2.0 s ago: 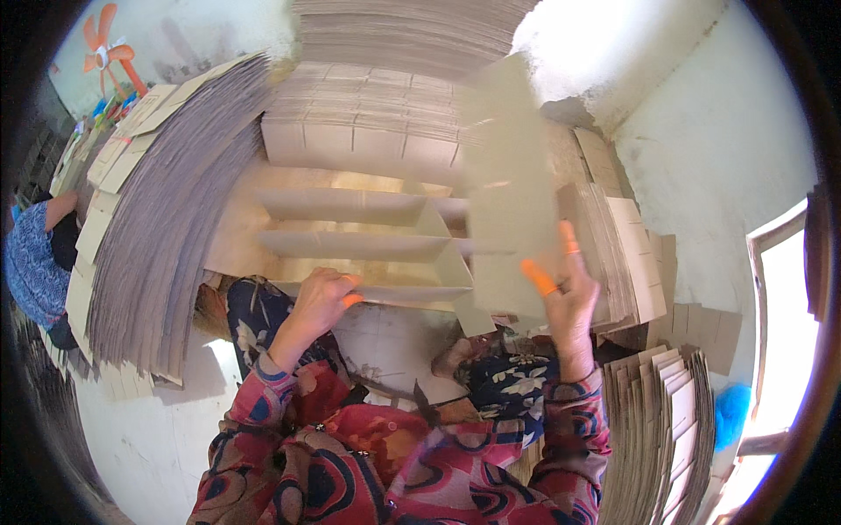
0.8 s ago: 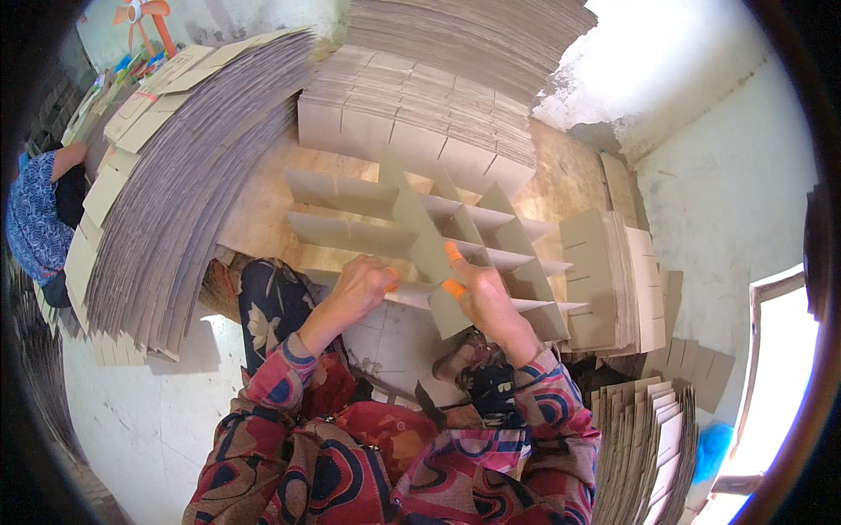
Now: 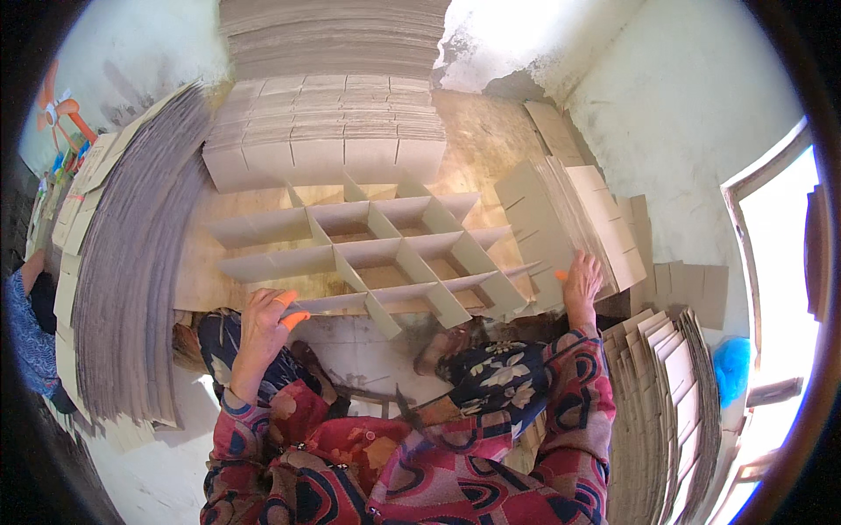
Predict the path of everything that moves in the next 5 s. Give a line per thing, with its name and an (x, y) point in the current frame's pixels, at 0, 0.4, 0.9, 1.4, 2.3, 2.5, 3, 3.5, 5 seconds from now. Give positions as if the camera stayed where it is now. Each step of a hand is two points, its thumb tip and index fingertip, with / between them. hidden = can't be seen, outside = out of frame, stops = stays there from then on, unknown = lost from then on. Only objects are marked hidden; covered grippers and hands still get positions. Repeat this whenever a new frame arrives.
cardboard divider grid: (374, 252) (373, 253) (386, 246) (387, 241) (373, 246) (357, 249) (342, 252) (347, 251) (68, 223)
short slotted cardboard strip: (340, 260) (344, 264) hidden hidden hidden (324, 234) (339, 257) (334, 248) hidden
short slotted cardboard strip: (539, 230) (575, 161) (301, 226) (289, 229) (286, 236) (287, 241) (289, 257) (272, 251) hidden
left hand: (304, 317)/(293, 295) (302, 315)/(290, 295) (286, 316)/(278, 301) (285, 310)/(279, 303) (288, 305)/(284, 296) (290, 304)/(287, 295) (289, 300)/(286, 295) (300, 309)/(288, 267) (83, 252)/(65, 238)
right hand: (572, 267)/(581, 252) (583, 242)/(593, 233) (359, 287)/(363, 237) (331, 279)/(327, 235) (322, 285)/(313, 245) (321, 291)/(310, 254) (326, 309)/(311, 269) (356, 238)/(370, 192) (501, 252)/(506, 243)

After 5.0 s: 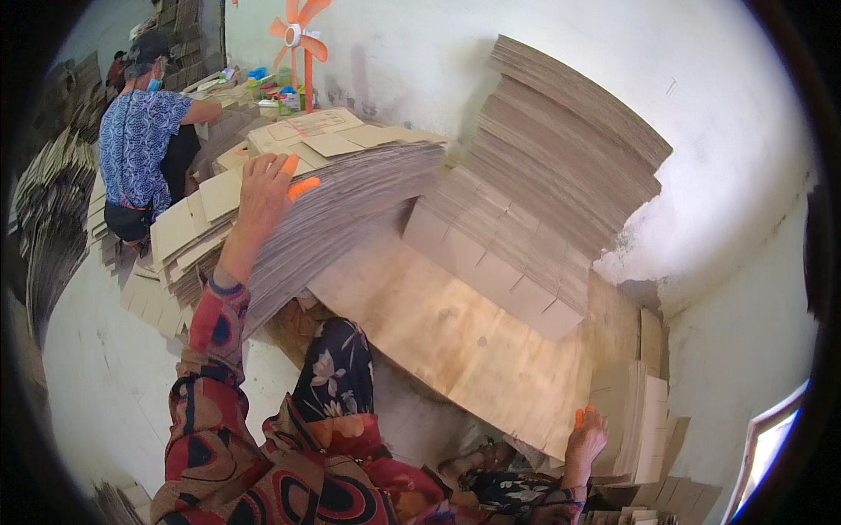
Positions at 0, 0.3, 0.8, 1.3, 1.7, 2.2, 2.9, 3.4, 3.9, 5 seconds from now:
cardboard divider grid: (296, 147) (368, 136) stops
short slotted cardboard strip: hidden hidden (605, 417) (613, 417) (618, 354) (597, 327) (596, 320) (587, 318) (572, 318) (576, 312)
long slotted cardboard strip: hidden hidden hidden hidden hidden (497, 275) (500, 310) (502, 334) (499, 349) (508, 364)
left hand: (302, 185)/(299, 159) (417, 325)/(424, 308) (442, 392)/(448, 383) (438, 389)/(442, 382) (470, 334)/(479, 315) (526, 293)/(536, 280) (532, 339)/(539, 335) (533, 359)/(542, 354) (527, 378)/(539, 357) (532, 299)/(538, 298)
right hand: (582, 416)/(589, 411) (612, 441)/(622, 433) (608, 447)/(624, 446) (629, 444)/(632, 440) (613, 392)/(630, 383) (588, 372)/(605, 361) (581, 375)/(607, 355) (569, 374)/(597, 353) (555, 381)/(582, 353) (557, 382)/(582, 356)

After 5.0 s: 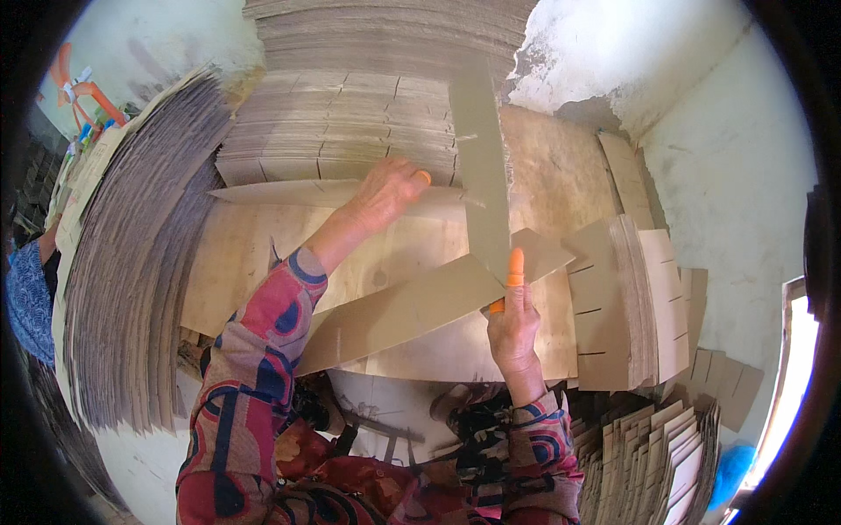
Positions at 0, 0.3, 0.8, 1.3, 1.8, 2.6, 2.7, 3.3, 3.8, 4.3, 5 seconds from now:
short slotted cardboard strip: (484, 184) (491, 189) (489, 195) (493, 207) (484, 202) (487, 204) (487, 200) (496, 211) (502, 230) (500, 282) (516, 320)
long slotted cardboard strip: (407, 308) (407, 313) (409, 319) (413, 318) (405, 325) (420, 329) (418, 331) (427, 341) (421, 341) (415, 343) (414, 348)
long slotted cardboard strip: (348, 194) (359, 206) (361, 223) (378, 239) (392, 280) (411, 280) (411, 280) (413, 295) (407, 300) (394, 317) (390, 297)
long slotted cardboard strip: hidden hidden hidden hidden hidden (348, 177) (347, 182) (361, 192) (372, 201) (357, 262) (370, 260)
left hand: (409, 192)/(416, 187) (426, 214)/(436, 212) (419, 222)/(432, 220) (448, 246)/(456, 237) (391, 196)/(384, 149) (404, 173)/(407, 170) (406, 171)/(409, 169) (414, 176)/(419, 176) (442, 197)/(452, 192) (430, 268)/(431, 243) (341, 357)/(346, 338)
right hand: (494, 299)/(515, 255) (498, 304)/(516, 260) (502, 309)/(523, 267) (501, 308)/(520, 265) (502, 315)/(515, 274) (508, 317)/(519, 277) (511, 320)/(520, 280) (517, 333)/(532, 295) (514, 335)/(530, 292) (538, 346)/(533, 315) (582, 337)/(603, 310)

